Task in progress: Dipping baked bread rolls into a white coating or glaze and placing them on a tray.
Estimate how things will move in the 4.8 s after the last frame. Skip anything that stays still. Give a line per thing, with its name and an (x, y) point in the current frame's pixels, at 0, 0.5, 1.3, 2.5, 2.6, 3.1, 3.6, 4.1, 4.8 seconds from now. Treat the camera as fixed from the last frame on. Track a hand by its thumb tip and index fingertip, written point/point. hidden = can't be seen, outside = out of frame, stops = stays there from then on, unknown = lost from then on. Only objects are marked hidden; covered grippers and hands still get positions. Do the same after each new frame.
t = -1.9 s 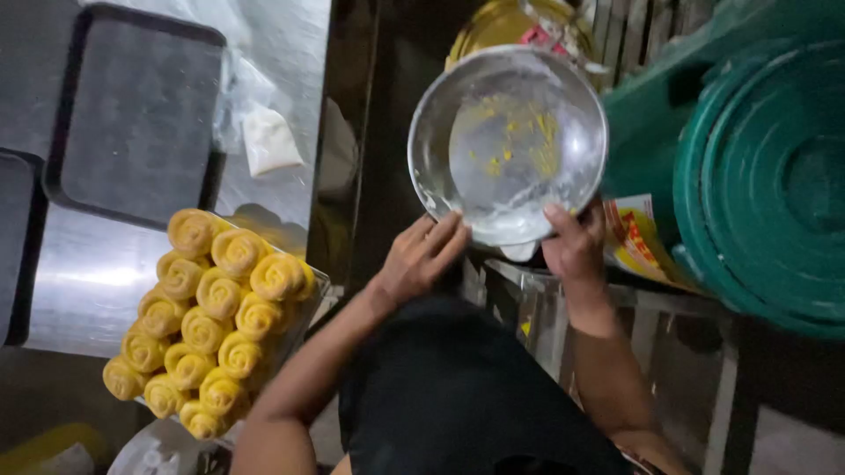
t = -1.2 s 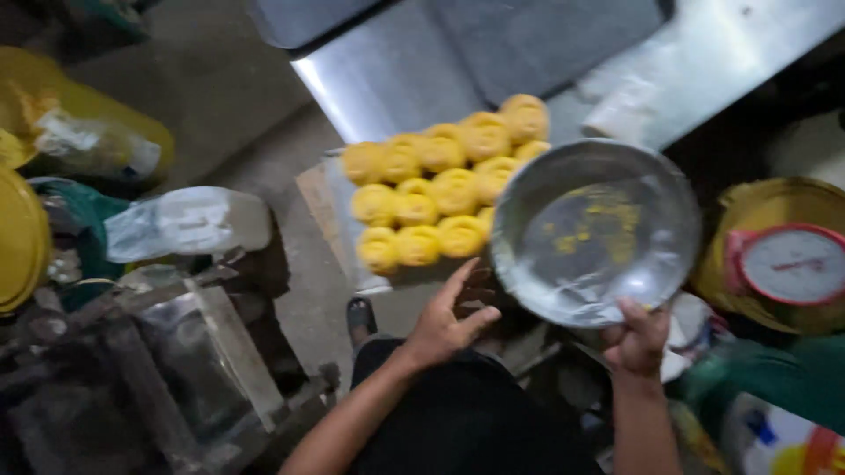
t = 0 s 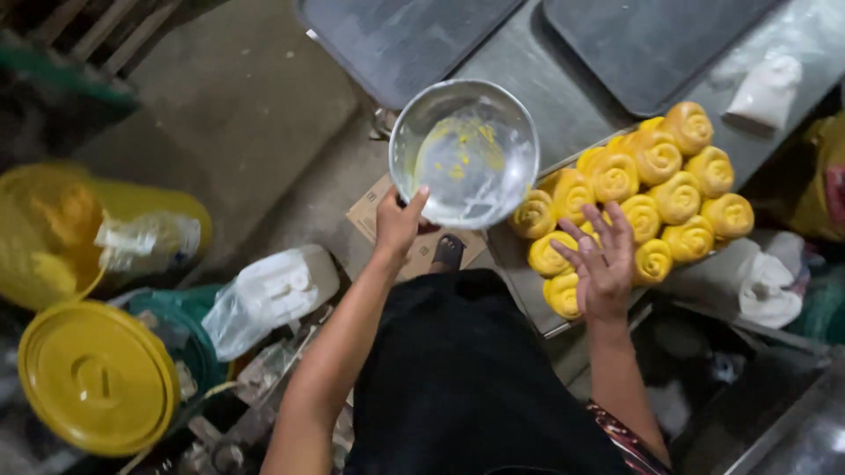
round metal bowl: (463, 154) (473, 123) (517, 151) stops
small plastic bag of white sugar: (766, 90) (766, 90) (766, 90) (769, 137) (759, 125) (543, 144) (490, 152) (493, 158) (491, 149)
left hand: (426, 188)/(423, 184) (434, 145)/(431, 143) (432, 155)/(433, 147) (447, 131)/(444, 130) (474, 111)/(472, 107) (518, 138)/(530, 124) (485, 162)/(488, 166) (490, 172)/(493, 170) (487, 166)/(490, 160)
right hand: (585, 242)/(609, 205) (559, 215)/(584, 194) (730, 125)/(745, 120) (744, 151)/(802, 128) (741, 145)/(796, 112) (535, 160)/(572, 116) (494, 163)/(503, 153) (499, 168)/(499, 167) (492, 168)/(498, 169)

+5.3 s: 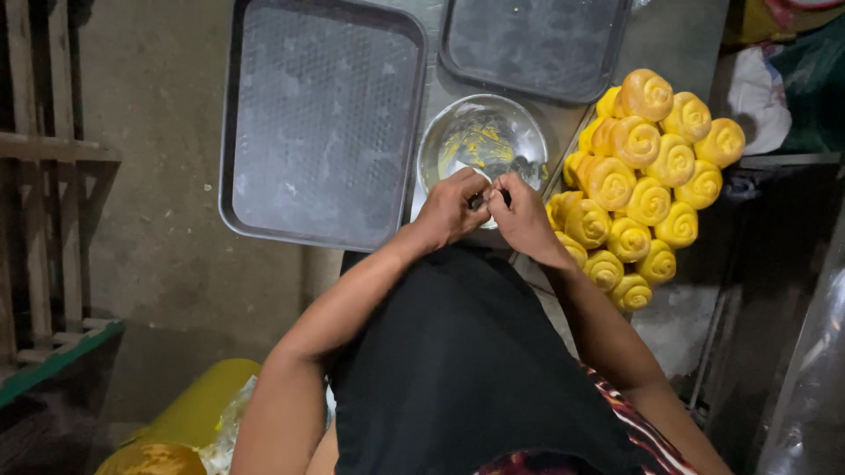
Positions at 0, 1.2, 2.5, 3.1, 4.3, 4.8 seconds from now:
small plastic bag of white sugar: (478, 185) (531, 144) (511, 139) (490, 133) (545, 149) (559, 156)
left hand: (488, 205)/(487, 193) (489, 203)/(484, 195) (473, 152)/(485, 109) (493, 162)/(500, 103) (537, 154)/(537, 127) (541, 155)/(548, 138)
right hand: (492, 192)/(494, 191) (636, 128)/(642, 124) (715, 98)/(734, 107) (548, 166)/(551, 167) (563, 159)/(568, 145) (583, 147)/(593, 149)

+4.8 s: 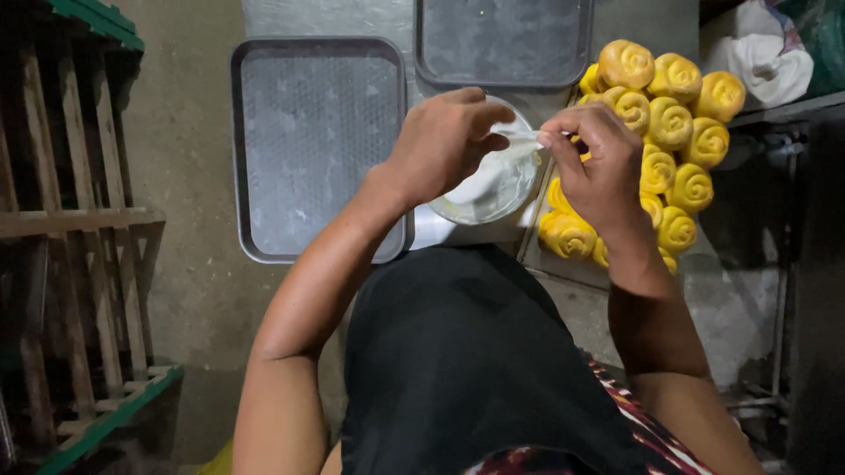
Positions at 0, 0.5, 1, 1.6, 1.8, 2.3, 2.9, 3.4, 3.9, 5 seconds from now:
small plastic bag of white sugar: (520, 140) (522, 146) (527, 136) (527, 137) (523, 136) (534, 127) (537, 119) (517, 104) (488, 158) hidden
gray plastic serving tray: (321, 149) (321, 149) (321, 149) (321, 149) (321, 149) (321, 149) (321, 149) (321, 149) (321, 149) (319, 173)
left hand: (504, 142)/(507, 124) (513, 141)/(490, 125) (512, 135)/(506, 122) (498, 125)/(499, 115) (494, 122)/(508, 106) (515, 144)/(498, 129) (503, 132)/(493, 120) (494, 118)/(474, 117) (467, 174)/(468, 156) (312, 278)/(306, 280)
right hand: (544, 126)/(553, 126) (539, 138)/(563, 136) (525, 154)/(542, 120) (541, 132)/(554, 129) (536, 139)/(557, 126) (546, 133)/(559, 130) (531, 144)/(537, 128) (535, 132)/(547, 133) (527, 138)/(521, 136) outside

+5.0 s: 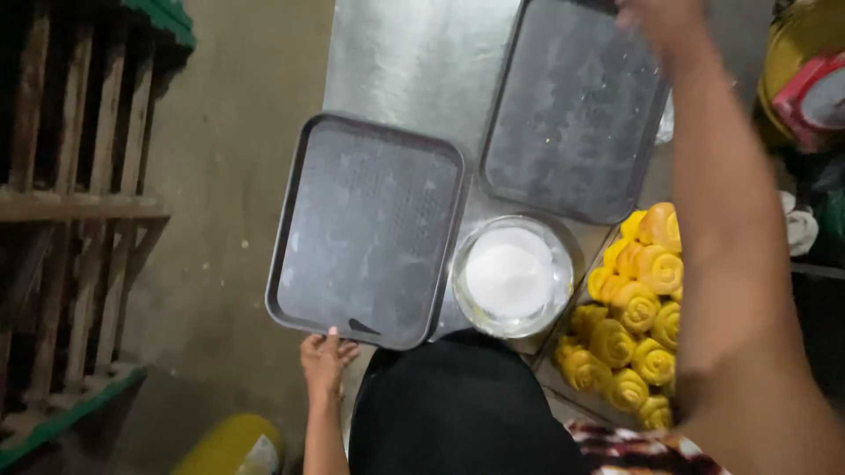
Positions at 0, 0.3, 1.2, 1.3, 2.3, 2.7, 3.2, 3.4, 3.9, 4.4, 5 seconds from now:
round metal bowl: (512, 276) (512, 276) (512, 276) (553, 248) (515, 251) (515, 251) (515, 251) (515, 251) (531, 252) (571, 248) (532, 261)
gray plastic serving tray: (367, 231) (383, 218) (439, 209) (439, 209) (394, 203) (376, 211) (388, 229) stops
metal baking pan stacked with yellow rolls: (640, 321) (640, 321) (694, 298) (710, 296) (698, 277) stops
yellow spiral bread roll: (664, 227) (664, 227) (664, 227) (664, 227) (664, 227) (664, 227) (664, 227) (664, 227) (664, 227) (664, 227) (639, 189)
yellow spiral bread roll: (729, 237) (729, 237) (729, 237) (729, 237) (729, 237) (729, 237) (729, 237) (729, 237) (729, 237) (729, 237) (661, 193)
left hand: (333, 331)/(325, 329) (355, 322)/(352, 322) (506, 309)/(502, 302) (562, 251)/(558, 249) (352, 295)/(332, 299) (372, 310)/(362, 312) (307, 328)/(313, 306) (243, 376)/(222, 339) (498, 247)/(484, 256) (544, 240)/(536, 228) (674, 150)/(639, 161)
right hand: (621, 24)/outside (649, 197)/(674, 159) (723, 430)/(679, 402) (728, 429)/(689, 399) (635, 372)/(622, 364) (556, 304)/(555, 303) (340, 342)/(324, 319) (345, 339)/(345, 313) (543, 315)/(531, 310) (745, 320)/(748, 325) (696, 167)/(687, 168)

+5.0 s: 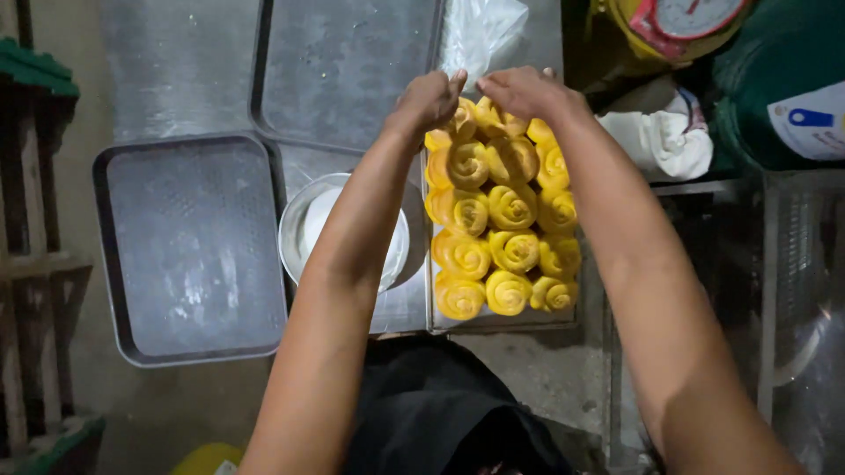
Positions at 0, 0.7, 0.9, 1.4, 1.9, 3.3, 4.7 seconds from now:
yellow spiral bread roll: (452, 121) (433, 153) (429, 151) (413, 163) (423, 207) (320, 226) (272, 234)
yellow spiral bread roll: (502, 116) (481, 142) (485, 138) (474, 155) (479, 198) (533, 221) (360, 227)
yellow spiral bread roll: (547, 128) (536, 101) (539, 124) (532, 148) (507, 161) stops
left hand: (463, 71)/(446, 92) (453, 148)/(446, 144) (451, 175)/(446, 164) (448, 186)/(436, 147) (438, 229)/(437, 202) (339, 248)/(333, 232) (266, 253)/(275, 232)
right hand: (480, 83)/(485, 86) (485, 142)/(488, 130) (480, 170)/(482, 157) (458, 184)/(465, 154) (481, 237)/(458, 203) (525, 249)/(527, 224) (358, 258)/(349, 238)

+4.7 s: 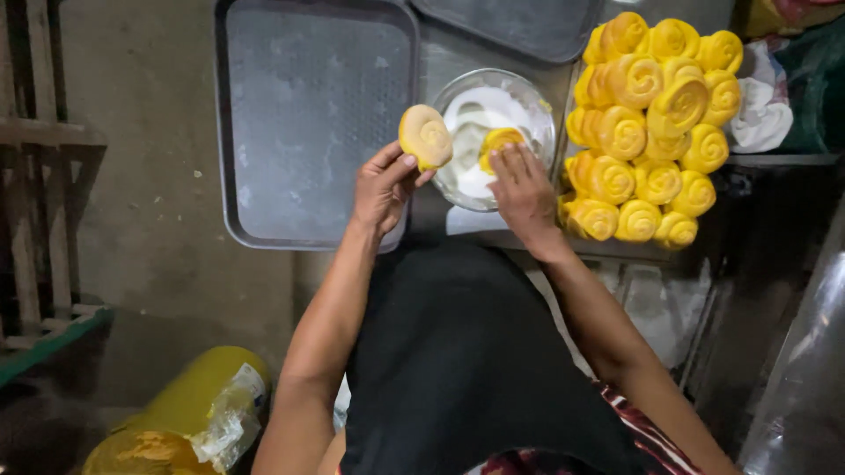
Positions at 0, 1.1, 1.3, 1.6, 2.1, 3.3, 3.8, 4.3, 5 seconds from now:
yellow spiral bread roll: (425, 136) (448, 145) (455, 138) (455, 139) (451, 128) (256, 54) (236, 42) (243, 37) (266, 37)
yellow spiral bread roll: (502, 149) (531, 129) (541, 126) (504, 157) (504, 149) (481, 116) (279, 32) (285, 37) (308, 39)
left hand: (412, 156)/(418, 137) (436, 146)/(438, 140) (437, 143)/(440, 137) (451, 172)/(459, 153) (453, 140)/(453, 135) (255, 63)/(244, 51) (226, 47)/(220, 40) (229, 37)/(229, 33) (226, 128)/(224, 124)
right hand: (496, 180)/(495, 156) (555, 140)/(546, 131) (540, 151)/(541, 136) (495, 190)/(499, 157) (509, 169)/(506, 149) (501, 139)/(510, 120) (306, 57)/(314, 45) (308, 70)/(313, 69) (459, 181)/(458, 173)

